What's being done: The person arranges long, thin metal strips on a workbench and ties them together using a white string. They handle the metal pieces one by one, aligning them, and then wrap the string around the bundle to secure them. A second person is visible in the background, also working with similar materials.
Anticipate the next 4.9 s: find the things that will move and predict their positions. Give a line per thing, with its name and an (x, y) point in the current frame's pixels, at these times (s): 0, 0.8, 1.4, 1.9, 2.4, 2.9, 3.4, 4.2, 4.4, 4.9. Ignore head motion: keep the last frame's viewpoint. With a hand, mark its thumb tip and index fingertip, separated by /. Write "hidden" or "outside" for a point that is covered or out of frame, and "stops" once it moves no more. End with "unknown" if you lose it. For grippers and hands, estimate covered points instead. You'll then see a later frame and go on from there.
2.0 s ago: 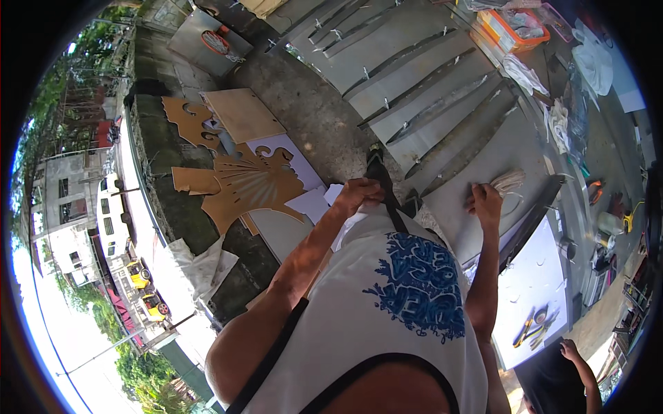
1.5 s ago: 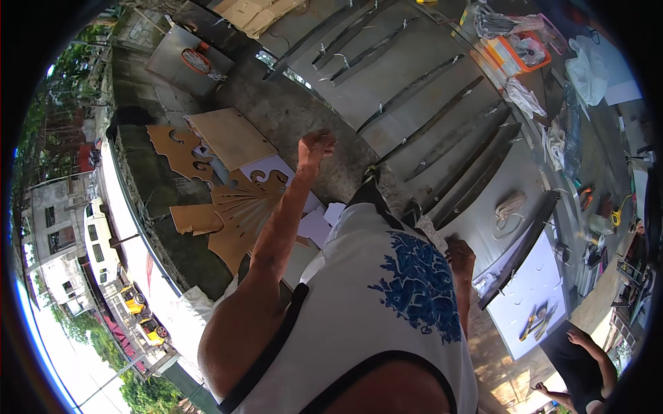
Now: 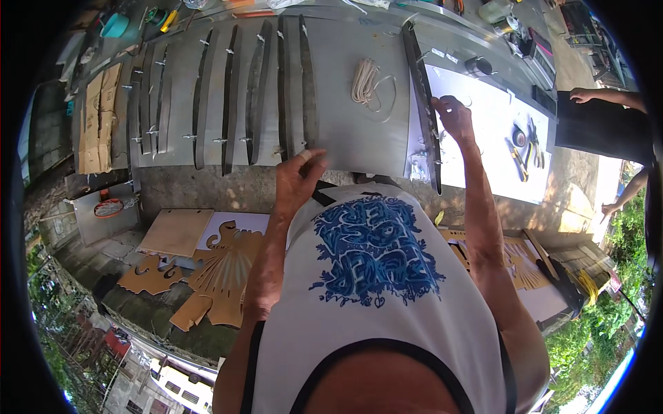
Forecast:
bundle of long metal strips: (425, 103) (440, 91) (447, 94) (431, 88) (424, 90) (419, 91) (421, 95) (412, 95) (411, 94) (418, 70)
left hand: (323, 161)/(324, 152) (410, 124)/(408, 117) (434, 113)/(432, 106) (424, 86)/(430, 93) (428, 109)/(419, 92) (425, 104)/(418, 90) (427, 106)/(421, 93) (415, 106)/(403, 91) (412, 110)/(397, 94) (406, 106)/(411, 72)
right hand: (434, 99)/(442, 99) (449, 77)/(432, 73) (454, 60)/(436, 61) (425, 70)/(434, 68) (440, 90)/(430, 87) (442, 132)/(436, 120) (449, 144)/(442, 144) (463, 134)/(456, 127) (438, 93)/(430, 89) (426, 53)/(402, 48)

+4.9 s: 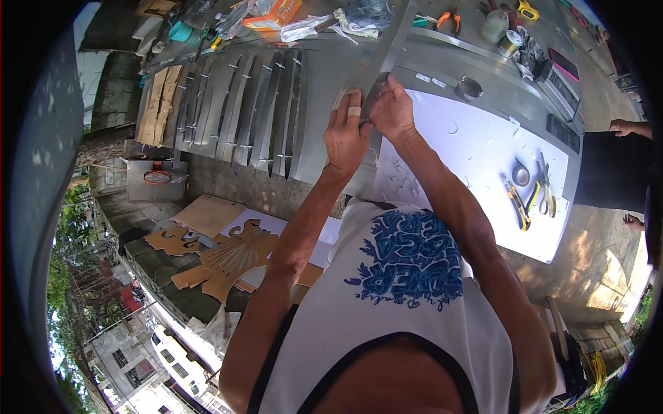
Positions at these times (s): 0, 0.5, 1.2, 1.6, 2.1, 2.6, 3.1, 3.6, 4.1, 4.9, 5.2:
bundle of long metal strips: (373, 93) (334, 105) (366, 120) (374, 126) (375, 123) (355, 126) (378, 116) (405, 131) (402, 135) (403, 133) (398, 130)
left hand: (367, 129)/(358, 95) (340, 124)/(338, 107) (371, 146)/(368, 132) (378, 147)/(376, 135) (378, 151)/(376, 137) (354, 141)/(359, 132) (368, 154)/(359, 123) (379, 165)/(381, 132) (387, 153)/(392, 127) (380, 162)/(387, 130) (378, 159)/(381, 128)
right hand: (391, 77)/(369, 75) (387, 77)/(358, 84) (372, 126)/(372, 116) (378, 126)/(379, 120) (374, 133)/(374, 128) (403, 138)/(396, 128) (392, 148)/(379, 138) (405, 163)/(390, 148) (411, 151)/(407, 145) (405, 155)/(390, 138) (401, 153)/(385, 139)

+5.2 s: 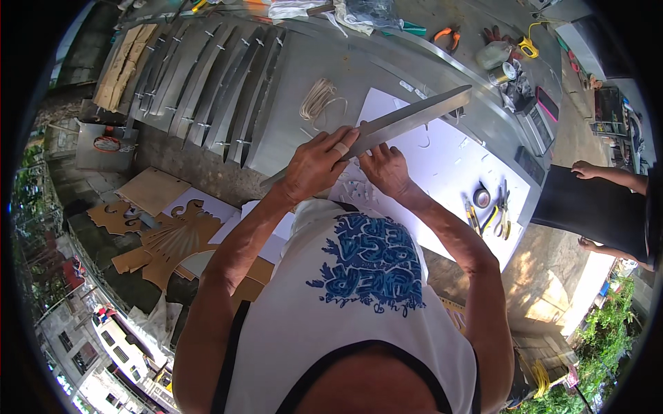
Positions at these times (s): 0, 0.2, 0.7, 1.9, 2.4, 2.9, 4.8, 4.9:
bundle of long metal strips: (370, 135) (367, 131) (321, 113) (347, 125) (360, 121) (337, 112) (396, 90) (400, 90)
left hand: (345, 161)/(356, 130) (343, 160)/(348, 126) (315, 145)/(314, 118) (341, 132)/(351, 130) (359, 134)/(361, 126) (331, 132)/(330, 112) (354, 122)/(343, 100) (355, 122)/(344, 100)
right hand: (367, 156)/(354, 140) (367, 157)/(351, 141) (378, 142)/(380, 137) (365, 169)/(370, 150) (377, 181)/(379, 165) (388, 198)/(383, 181) (417, 89)/(408, 75) (422, 89)/(412, 74)

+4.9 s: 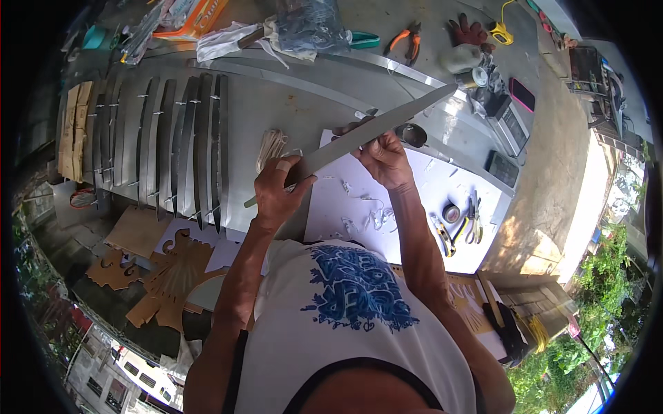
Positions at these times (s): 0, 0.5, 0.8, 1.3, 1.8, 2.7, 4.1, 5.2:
bundle of long metal strips: (353, 140) (341, 148) (347, 145) (352, 147) (372, 155) (318, 164) (343, 157) (340, 159)
left hand: (312, 177)/(297, 158) (327, 161)/(327, 138) (337, 158)/(340, 135) (337, 159)/(338, 136) (330, 169)/(326, 148) (318, 182)/(319, 179) (348, 159)/(334, 150) (310, 198)/(308, 185)
right hand: (376, 142)/(364, 124) (408, 147)/(405, 114) (422, 142)/(417, 113) (421, 145)/(413, 116) (411, 153)/(401, 121) (341, 191)/(341, 171) (402, 205)/(395, 197) (387, 226)/(383, 214)

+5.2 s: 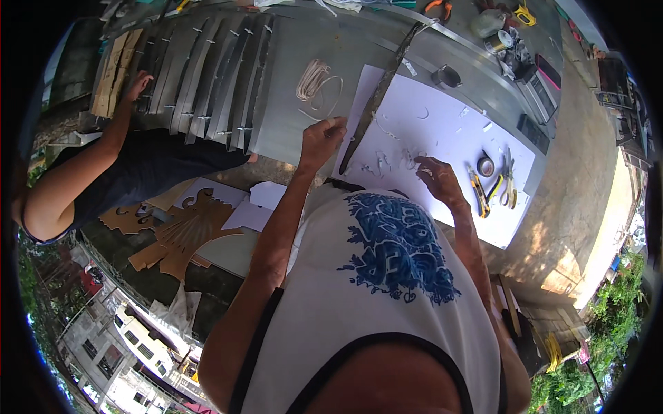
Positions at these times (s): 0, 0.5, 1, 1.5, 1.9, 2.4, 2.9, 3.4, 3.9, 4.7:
coil of white string: (313, 80) (313, 80) (312, 81) (299, 78) (279, 77) (288, 97) (294, 108) (309, 108) stops
left hand: (344, 131)/(343, 121) (323, 109)/(315, 91) (319, 90)/(307, 86) (305, 87)/(305, 83) (285, 86)/(286, 71) (299, 100)/(298, 96) (362, 93)/(366, 92) (344, 90)/(343, 90) (352, 93)/(350, 94) (357, 86)/(355, 88)
right hand: (420, 174)/(416, 161) (457, 169)/(456, 164) (365, 132)/(361, 124) (333, 92)/(329, 79) (323, 87)/(325, 89) (401, 66)/(399, 68) (415, 74)/(411, 74) (462, 111)/(459, 115) (473, 115)/(472, 118) (503, 193)/(512, 188)

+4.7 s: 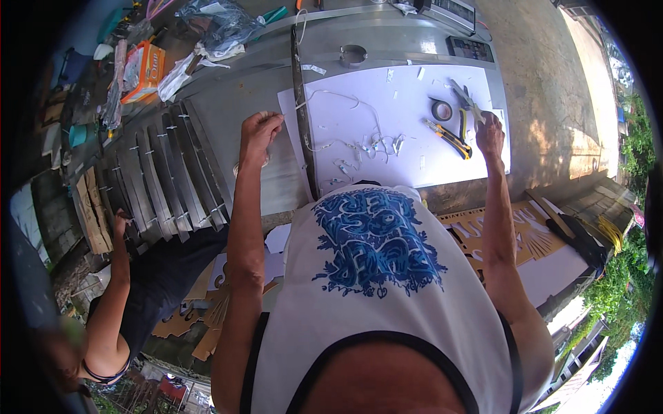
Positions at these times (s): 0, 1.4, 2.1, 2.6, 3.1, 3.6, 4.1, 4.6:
scissors with pale handles: (471, 106) (321, 132) (328, 128) (405, 108) (384, 153) stops
cut length of white string: hidden hidden (340, 92) (341, 93) (311, 106) (334, 138) (331, 146) (330, 150)
left hand: (283, 116)/(283, 118) (290, 105)/(289, 111) (279, 108)/(280, 109) (312, 99)/(303, 103) (308, 100)/(309, 95) (326, 105)/(321, 100) stops
right hand: (479, 124)/(484, 114) (330, 141)/(341, 149) (334, 139)/(342, 142) (414, 123)/(418, 120) (325, 102)/(321, 98) (330, 109)/(331, 108) (334, 98)/(331, 96) (334, 95)/(332, 97)

